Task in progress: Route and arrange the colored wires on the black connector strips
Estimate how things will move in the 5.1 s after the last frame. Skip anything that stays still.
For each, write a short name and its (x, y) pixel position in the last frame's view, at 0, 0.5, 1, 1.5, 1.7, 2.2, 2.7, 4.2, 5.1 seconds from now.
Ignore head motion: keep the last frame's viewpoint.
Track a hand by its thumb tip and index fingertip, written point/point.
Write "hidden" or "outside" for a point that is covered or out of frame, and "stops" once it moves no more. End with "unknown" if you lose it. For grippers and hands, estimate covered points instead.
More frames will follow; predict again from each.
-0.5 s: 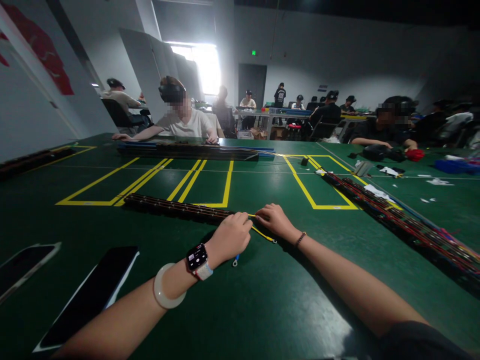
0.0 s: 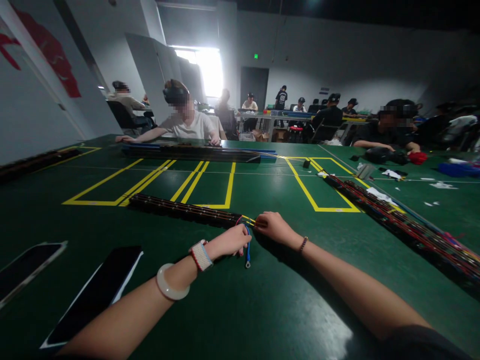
left hand: (252, 237)/(249, 240) (253, 229)/(255, 236) (251, 229)/(253, 233) (250, 226)/(252, 233) (253, 226)/(254, 234) (253, 229)/(259, 234) (252, 226)/(253, 232) (252, 228)/(255, 236) (239, 219)/(236, 212)
right hand: (255, 228)/(257, 227) (256, 231)/(255, 230) (252, 236)/(252, 233) (253, 238)/(263, 243) (260, 226)/(269, 233) (261, 214)/(268, 216) (257, 237)/(249, 236) (261, 221)/(262, 220) (259, 214)/(260, 214)

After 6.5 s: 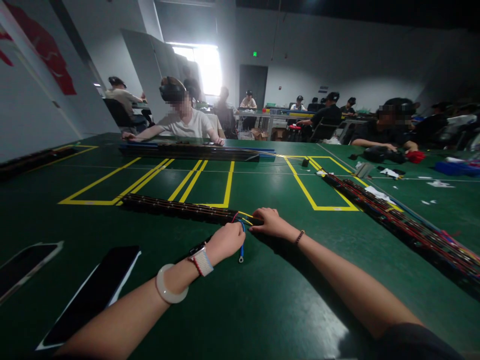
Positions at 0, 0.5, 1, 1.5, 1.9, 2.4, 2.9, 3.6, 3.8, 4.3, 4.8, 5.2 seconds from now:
left hand: (243, 230)/(241, 238) (249, 224)/(253, 228) (246, 225)/(249, 228) (248, 222)/(252, 231) (250, 224)/(253, 230) (249, 226)/(252, 229) (247, 221)/(251, 226) (248, 231)/(249, 229) (247, 233)/(244, 231) (252, 229)/(250, 231) (246, 229)/(241, 237) (241, 232)/(238, 237)
right hand: (250, 229)/(254, 219) (252, 224)/(251, 224) (249, 236)/(247, 231) (249, 233)/(260, 237) (258, 217)/(267, 221) (258, 215)/(260, 213) (253, 230)/(245, 228) (230, 211)/(230, 210) (223, 211)/(226, 213) (238, 211)/(237, 203) (257, 216)/(259, 217) (257, 217)/(259, 218)

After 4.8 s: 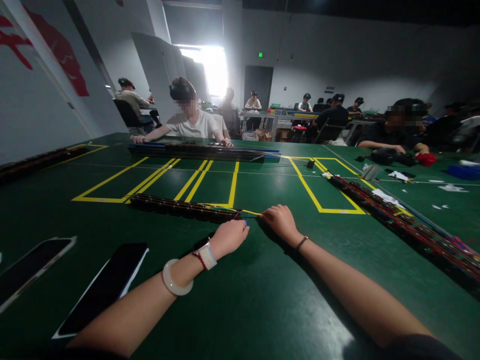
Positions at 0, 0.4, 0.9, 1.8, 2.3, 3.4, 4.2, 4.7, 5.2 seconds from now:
left hand: (251, 229)/(246, 237) (245, 233)/(243, 237) (235, 216)/(234, 208) (252, 234)/(255, 231) (248, 232)/(246, 237) (253, 225)/(253, 231) (254, 227)/(259, 233) (250, 226)/(253, 230) (252, 230)/(254, 229)
right hand: (261, 217)/(263, 218) (261, 217)/(264, 219) (261, 217)/(263, 219) (261, 217)/(259, 216) (257, 228)/(259, 223) (254, 227)/(259, 229) (262, 213)/(269, 216) (257, 235)/(252, 234) (242, 209)/(240, 208)

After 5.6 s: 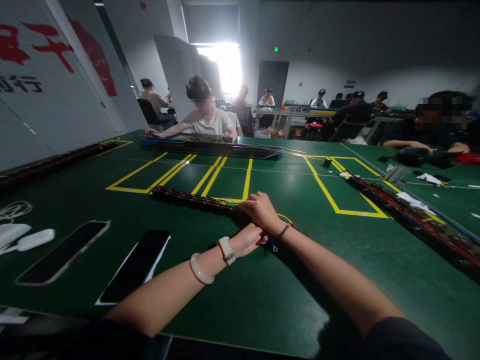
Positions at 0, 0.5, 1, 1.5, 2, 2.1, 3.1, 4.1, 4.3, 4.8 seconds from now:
left hand: (267, 232)/(267, 230) (268, 225)/(271, 227) (262, 226)/(258, 230) (263, 220)/(258, 219) (259, 220)/(251, 222) (263, 221)/(255, 225) (268, 228)/(263, 233) (271, 220)/(271, 226) (271, 221)/(271, 229) (269, 221)/(275, 227)
right hand: (242, 207)/(240, 205) (274, 216)/(276, 216) (275, 214)/(277, 215) (275, 215)/(277, 216) (274, 215)/(276, 216) (274, 215)/(276, 216) (271, 226)/(270, 221) (272, 229)/(270, 231) (274, 222)/(270, 224) (277, 213)/(281, 212)

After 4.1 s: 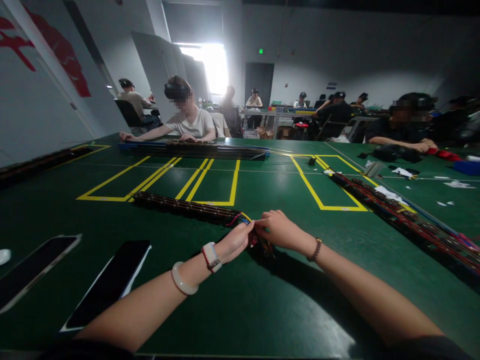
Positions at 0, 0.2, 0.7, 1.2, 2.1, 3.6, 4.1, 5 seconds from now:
left hand: (257, 221)/(258, 227) (257, 222)/(257, 230) (256, 222)/(262, 227) (252, 219)/(257, 226) (256, 232)/(256, 231) (245, 234)/(244, 236) (245, 233)/(243, 233) (234, 212)/(234, 209)
right hand: (258, 230)/(257, 232) (260, 223)/(257, 225) (264, 213)/(268, 213) (261, 230)/(251, 230) (228, 212)/(229, 209) (263, 217)/(262, 217) stops

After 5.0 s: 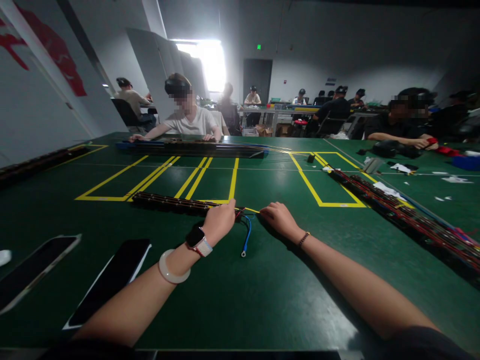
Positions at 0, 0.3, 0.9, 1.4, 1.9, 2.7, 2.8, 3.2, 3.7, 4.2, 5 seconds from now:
short black connector strip with colored wires: (189, 207) (188, 207) (188, 205) (187, 208) (185, 209) (190, 199) (198, 194) (221, 177) stops
long black connector strip with red wires: (401, 217) (401, 217) (401, 217) (401, 217) (401, 217) (401, 217) (401, 217) (401, 217) (401, 217) (389, 209) (389, 208)
left hand: (233, 210)/(233, 207) (234, 209)/(235, 207) (234, 208)/(234, 205) (234, 205)/(237, 202) (253, 233)/(263, 229) (269, 275)/(270, 271) (266, 272)/(267, 269) (248, 227)/(255, 231) (250, 249)/(254, 252) (268, 282)/(273, 277) (254, 245)/(263, 251)
right hand: (262, 214)/(260, 214) (263, 210)/(258, 208) (256, 203)/(251, 203) (279, 216)/(275, 209) (275, 213)/(272, 208) (239, 198)/(245, 191) (242, 193)/(249, 187) (257, 180)/(263, 176) (302, 195)/(304, 187) (402, 230)/(415, 226) unknown

